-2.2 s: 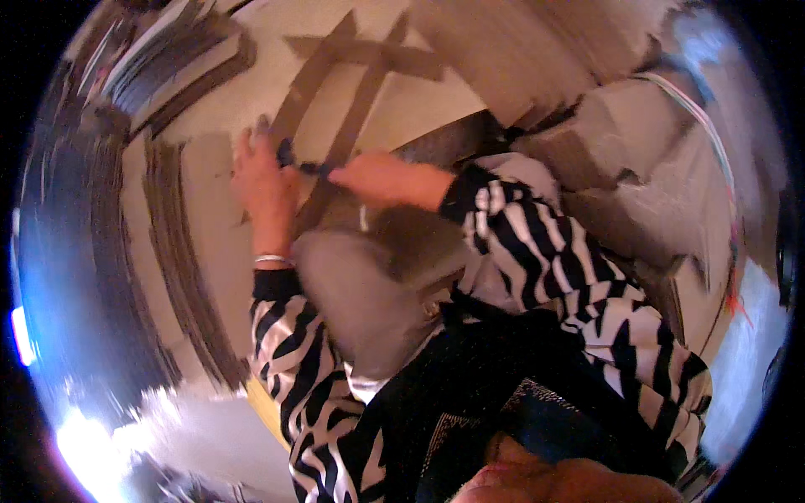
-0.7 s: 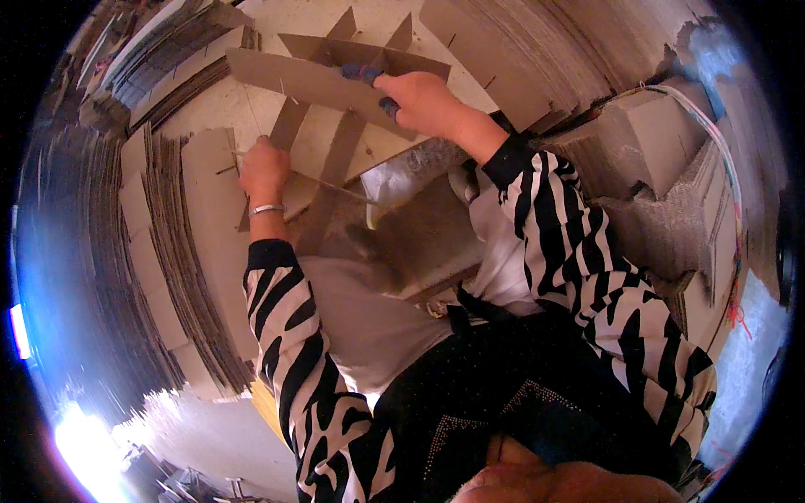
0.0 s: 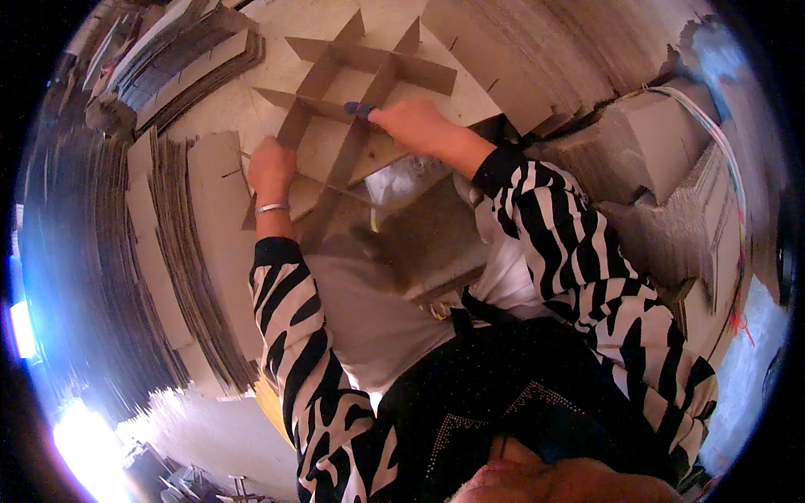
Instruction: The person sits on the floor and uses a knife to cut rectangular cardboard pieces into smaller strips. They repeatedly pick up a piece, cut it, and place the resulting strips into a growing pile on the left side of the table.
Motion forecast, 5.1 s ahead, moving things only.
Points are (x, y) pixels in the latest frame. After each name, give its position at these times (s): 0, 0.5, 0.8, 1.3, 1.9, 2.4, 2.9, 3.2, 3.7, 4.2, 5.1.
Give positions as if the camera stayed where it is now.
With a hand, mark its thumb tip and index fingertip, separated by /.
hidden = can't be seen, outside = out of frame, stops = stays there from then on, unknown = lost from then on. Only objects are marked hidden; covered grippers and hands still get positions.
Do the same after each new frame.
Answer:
interlocked cardboard divider grid: (340, 123) (354, 88) (299, 153) (128, 285) (132, 262) stops
short slotted cardboard strip: hidden (490, 62) (479, 47) (465, 42) (368, 83) (298, 107) (318, 118) (331, 98) (294, 111) (291, 135) (348, 84)
long slotted cardboard strip: hidden (233, 237) (233, 237) (233, 237) (236, 214) (306, 192) (346, 191) (345, 185) (332, 194) (334, 196) (316, 174)
long slotted cardboard strip: hidden hidden hidden hidden hidden (233, 230) (233, 230) (226, 238) (282, 205) (285, 200) (288, 165)
short slotted cardboard strip: hidden hidden hidden hidden (493, 57) (493, 57) (493, 57) (493, 57) (493, 57) (493, 57) (482, 42)
left hand: (282, 151)/(276, 149) (379, 149)/(357, 119) (313, 141)/(302, 99) (160, 308)/(148, 290) (251, 205)/(228, 196) (323, 205)/(311, 188) (333, 167)/(343, 160) (261, 206)/(240, 195) (290, 205)/(281, 194) (268, 190)/(270, 179) (273, 268)/(259, 251)
right hand: (397, 131)/(378, 121) (384, 101)/(382, 102) (507, 77)/(514, 53) (508, 56)/(514, 43) (433, 108)/(421, 91) (387, 129)/(371, 119) (385, 130)/(371, 124) (396, 128)/(377, 113) (386, 135)/(362, 124) (371, 145)/(355, 141) (502, 67)/(502, 35)

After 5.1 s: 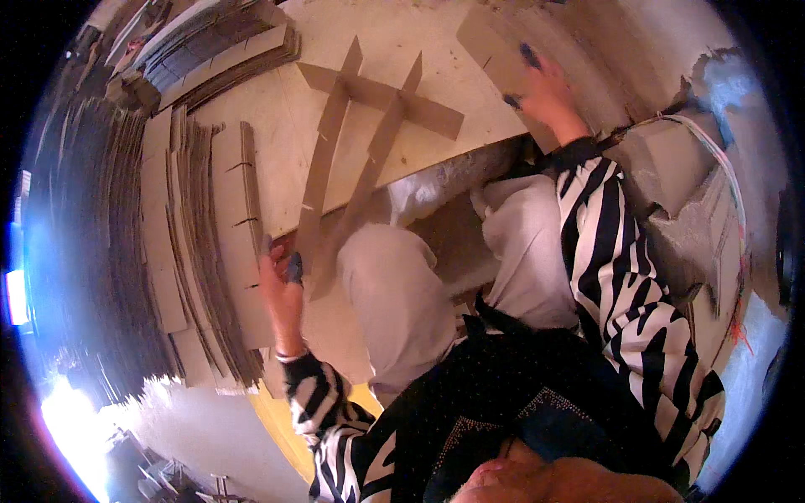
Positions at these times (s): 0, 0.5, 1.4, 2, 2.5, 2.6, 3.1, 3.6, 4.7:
short slotted cardboard strip: (381, 97) (381, 97) (381, 97) (410, 61) (417, 63) (420, 61) (420, 50) (413, 59) (417, 70)
long slotted cardboard strip: (372, 170) (372, 170) (385, 139) (391, 138) (395, 140) (399, 134) (404, 124) (406, 122) (393, 143)
long slotted cardboard strip: (321, 163) (325, 144) (314, 132) (322, 127) (329, 128) (331, 125) (332, 113) (344, 105) (333, 125)
short slotted cardboard strip: (509, 69) (398, 56) (334, 152) (336, 156) (350, 163) (349, 156) (352, 142) (371, 158) (356, 180)
short slotted cardboard strip: hidden hidden (533, 83) (533, 83) (533, 83) (533, 83) (533, 83) (530, 78) (383, 90)
left hand: (296, 260)/(282, 243) (310, 187)/(302, 177) (337, 208)/(332, 197) (293, 172)/(283, 158) (304, 177)/(301, 172) (305, 174)/(302, 169) (305, 168)/(302, 155) (317, 144)/(303, 121) (317, 158)/(306, 141)
right hand: (523, 94)/(524, 64) (458, 86)/(453, 59) (406, 180)/(386, 171) (414, 179)/(393, 173) (418, 182)/(399, 180) (423, 180)/(402, 175) (425, 173)/(406, 165) (561, 125)/(565, 101) (443, 133)/(427, 119)

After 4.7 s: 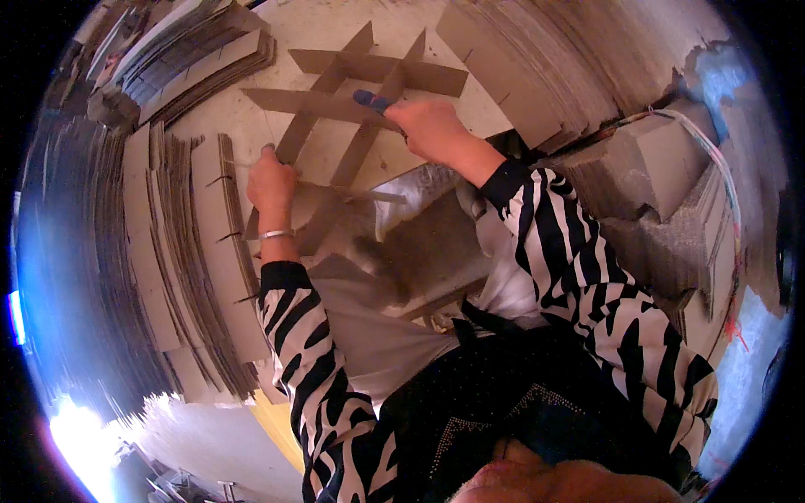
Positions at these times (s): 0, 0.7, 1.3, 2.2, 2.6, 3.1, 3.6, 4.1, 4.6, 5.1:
long slotted cardboard strip: (356, 148) (370, 120) (125, 256) (143, 254) stops
short slotted cardboard strip: (497, 78) (497, 78) (479, 57) (312, 126) (272, 139) (297, 143) (286, 144) (276, 145) (313, 126) (319, 117)
long slotted cardboard strip: (226, 239) (226, 239) (226, 239) (241, 214) (308, 194) (337, 181) (329, 198) (329, 188) (345, 177) (345, 175)
long slotted cardboard strip: hidden hidden hidden hidden (223, 246) (223, 246) (231, 219) (258, 196) (278, 177) (278, 188)
left hand: (284, 168)/(272, 152) (366, 172)/(351, 151) (148, 283)/(134, 257) (246, 212)/(240, 208) (295, 183)/(299, 176) (319, 182)/(318, 172) (241, 209)/(231, 201) (250, 194)/(245, 183) (243, 191)/(250, 185) (248, 177)/(256, 164)
right hand: (405, 133)/(388, 121) (381, 121)/(374, 121) (531, 94)/(530, 74) (395, 138)/(381, 132) (365, 147)/(348, 142) (376, 145)/(363, 139) (374, 150)/(356, 142) (359, 160)/(345, 159) (360, 166)/(344, 165) (383, 126)/(366, 120)

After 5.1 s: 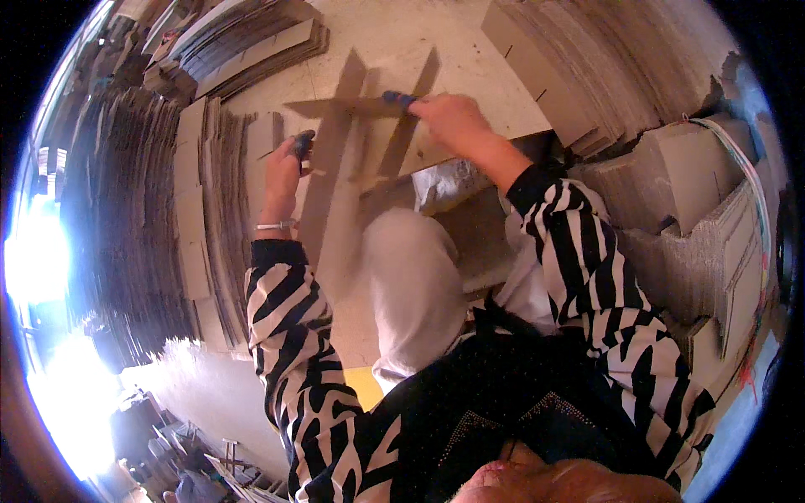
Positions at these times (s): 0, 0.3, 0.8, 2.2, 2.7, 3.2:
short slotted cardboard strip: (365, 108) (405, 94) (416, 78) (424, 85) (423, 80) (422, 87)
long slotted cardboard strip: (390, 166) (403, 166) (404, 173) (431, 166) (421, 158) (416, 160)
long slotted cardboard strip: (324, 170) (356, 158) (362, 160) (372, 163) (379, 150) (354, 144)
long slotted cardboard strip: (351, 170) (372, 163) (329, 190) (267, 210) stops
left hand: (298, 157)/(307, 146) (327, 206)/(314, 197) (305, 225)/(295, 213) (213, 199)/(198, 195) (353, 232)/(342, 207) (298, 225)/(298, 207)
right hand: (431, 123)/(415, 116) (456, 119)/(443, 106) (476, 104)/(461, 87) (482, 111)/(471, 93) (475, 113)/(469, 96) (468, 115)/(460, 105)

